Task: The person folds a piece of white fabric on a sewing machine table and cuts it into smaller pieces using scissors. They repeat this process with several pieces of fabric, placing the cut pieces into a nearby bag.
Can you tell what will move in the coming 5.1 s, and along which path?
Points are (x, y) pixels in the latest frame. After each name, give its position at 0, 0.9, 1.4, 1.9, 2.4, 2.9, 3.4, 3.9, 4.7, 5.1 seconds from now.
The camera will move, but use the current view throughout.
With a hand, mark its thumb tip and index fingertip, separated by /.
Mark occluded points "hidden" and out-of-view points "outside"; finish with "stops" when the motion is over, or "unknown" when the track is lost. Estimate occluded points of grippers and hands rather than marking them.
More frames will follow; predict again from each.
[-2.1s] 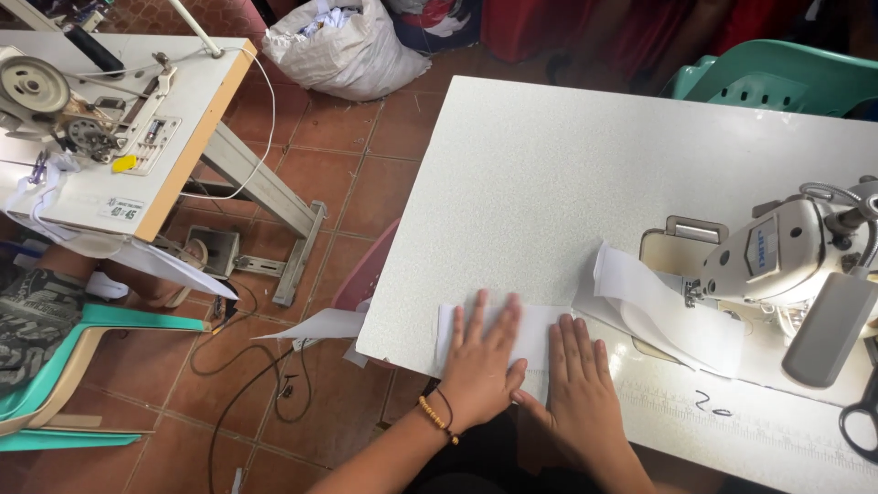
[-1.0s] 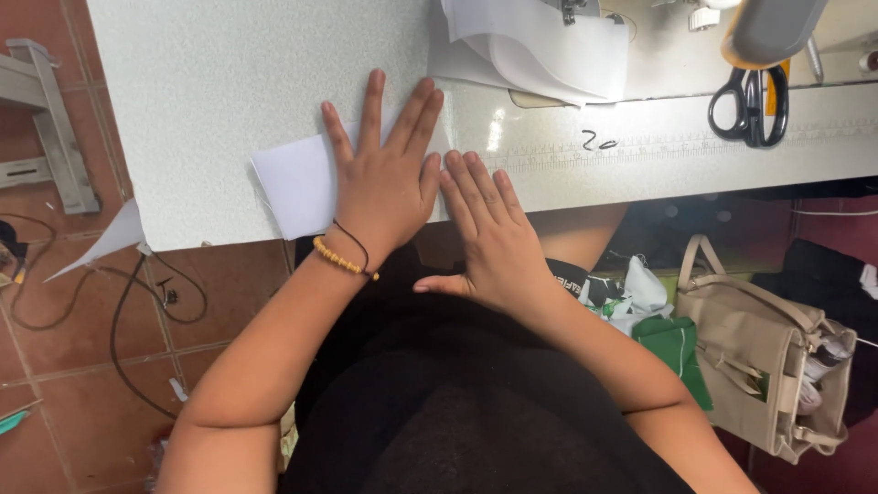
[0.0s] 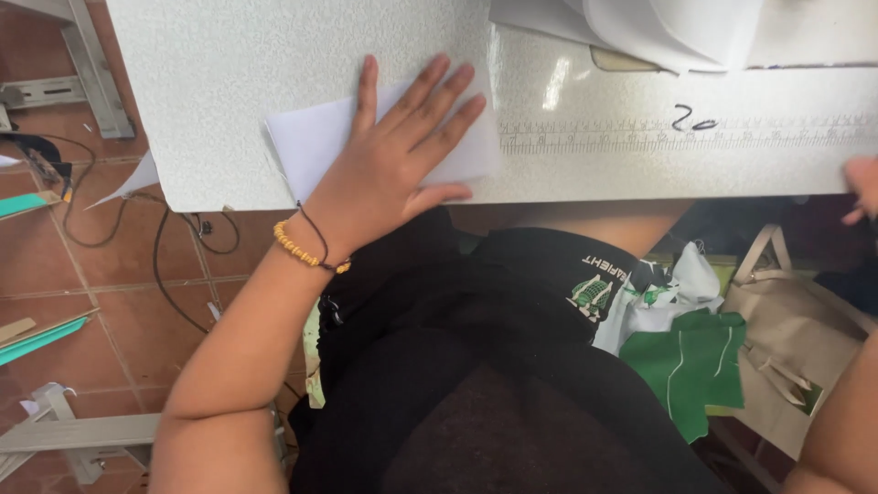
folded white fabric: (381, 143) (450, 157) (448, 151) (449, 152) (446, 180) (448, 171) (597, 159) (695, 290) (807, 282) (800, 273)
stack of white fabric strips: (638, 27) (638, 27) (638, 27) (638, 27) (638, 27) (638, 27) (638, 27) (638, 27) outside outside
black tailor scissors: (798, 138) (603, 261) (585, 231) (576, 230) (576, 236) (868, 135) outside outside stops
left hand: (478, 198)/(486, 104) (545, 209)/(523, 102) (523, 211)/(521, 103) (495, 155)/(521, 107) (475, 187)/(515, 146) (412, 194)/(444, 141) (531, 232)/(583, 133) (653, 288)/(738, 194) (622, 6)/outside (589, 38)/outside

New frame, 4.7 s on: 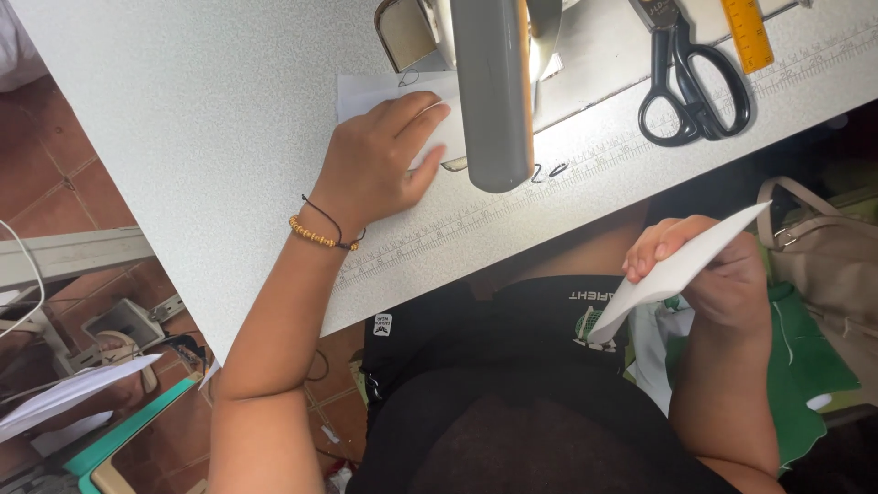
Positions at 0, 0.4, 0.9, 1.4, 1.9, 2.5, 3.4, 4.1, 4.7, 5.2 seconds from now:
folded white fabric: (672, 272) (666, 265) (664, 259) (668, 258) (507, 179) (475, 184) (407, 339) (302, 349) (285, 326) (428, 270)
stack of white fabric strips: (412, 113) (416, 114) (418, 114) (413, 112) (416, 139) (419, 168) (338, 336) (256, 403) (245, 362) (425, 278)
left hand: (433, 141)/(442, 111) (433, 161)/(437, 101) (414, 121)/(436, 116) (442, 160)/(439, 122) (437, 129)/(430, 64) (433, 180)/(421, 181) (364, 374)/(358, 331) (233, 427)/(85, 412) (212, 360)/(84, 342) (349, 271)/(328, 216)
right hand: (673, 268)/(661, 261) (669, 260)/(655, 253) (671, 254)/(656, 248) (673, 249)/(668, 240) (550, 206)/(514, 176) (493, 230)/(447, 237) (447, 302)/(428, 251) (407, 321)/(398, 266) (407, 309)/(425, 255) (508, 267)/(533, 201)

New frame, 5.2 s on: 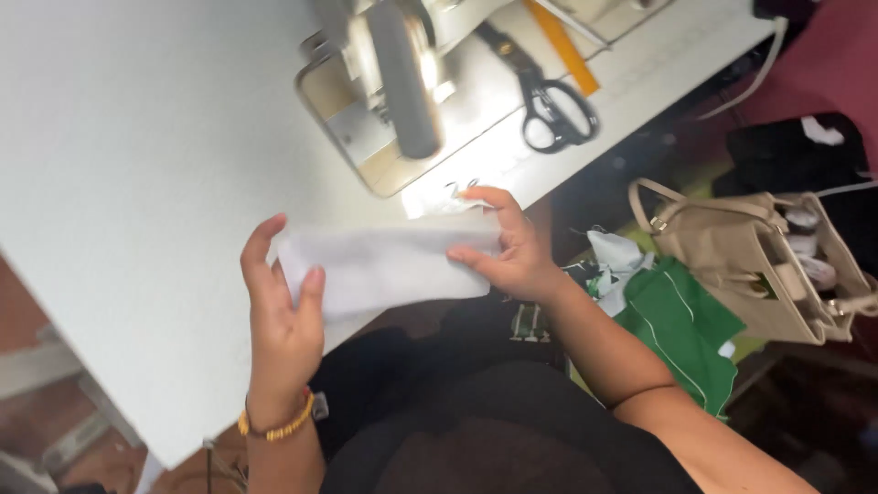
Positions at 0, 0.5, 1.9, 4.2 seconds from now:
folded white fabric: (384, 263) (532, 279) (807, 230) hidden
stack of white fabric strips: (384, 258) (532, 279) (807, 230) hidden
left hand: (309, 274)/(282, 223) (504, 250)/(550, 233) (515, 202)/(524, 182) (458, 345)/(477, 245)
right hand: (454, 252)/(463, 192) (573, 253)/(553, 224) (789, 244)/(787, 242) unknown

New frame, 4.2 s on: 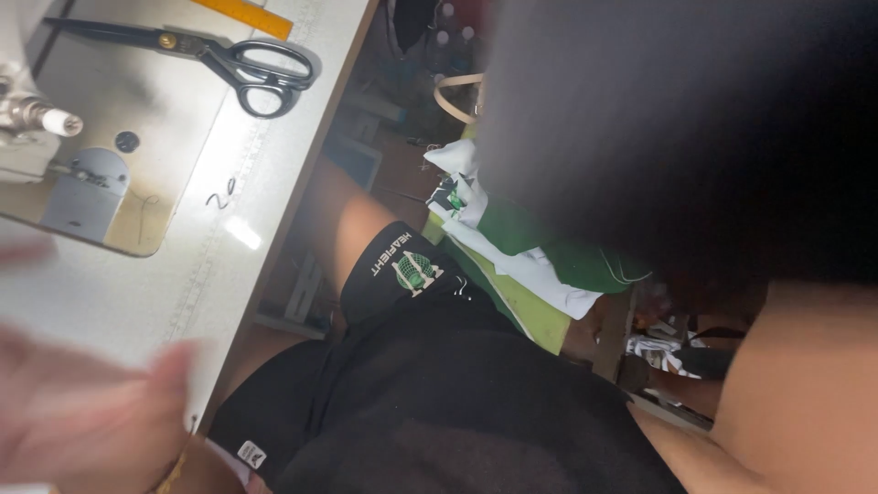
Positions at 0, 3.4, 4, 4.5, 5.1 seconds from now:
beige handbag: (466, 99) (570, 129) (555, 145) (583, 125) (583, 125)
left hand: (181, 352)/(178, 245) (549, 45)/(543, 39) (526, 95)/(525, 100) outside outside

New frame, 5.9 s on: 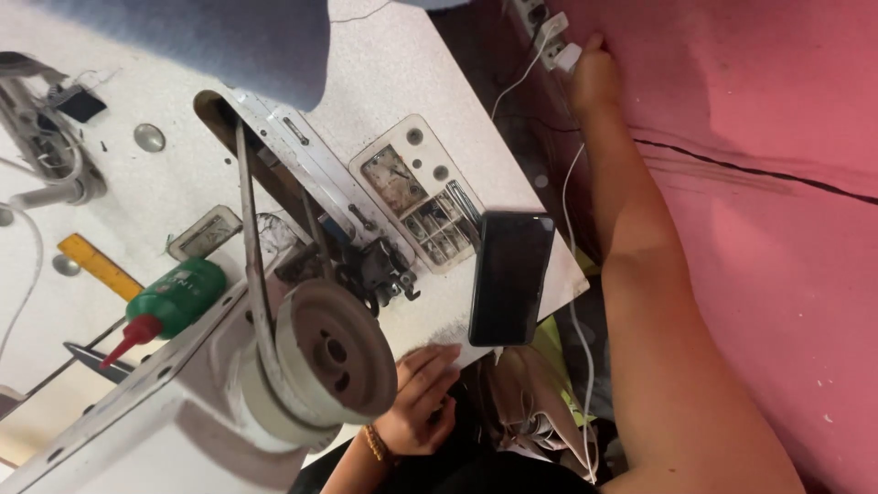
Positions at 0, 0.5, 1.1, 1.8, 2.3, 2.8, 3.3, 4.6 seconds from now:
beige handbag: (532, 405) (532, 405) (532, 405) (532, 405) (529, 416) (575, 404) stops
white charger with cable: (567, 58) (555, 36) hidden hidden hidden hidden hidden hidden
left hand: (450, 398)/(457, 373) (452, 387)/(460, 369) (468, 430)/(465, 390) (450, 431)/(464, 421) outside outside outside outside
right hand: (557, 72)/(594, 44) (547, 49)/(575, 23) (633, 252)/(642, 253) (602, 411)/(587, 413) (599, 465)/(588, 434) (627, 456)/(628, 450) (685, 463)/(681, 449) (439, 435)/(467, 432)

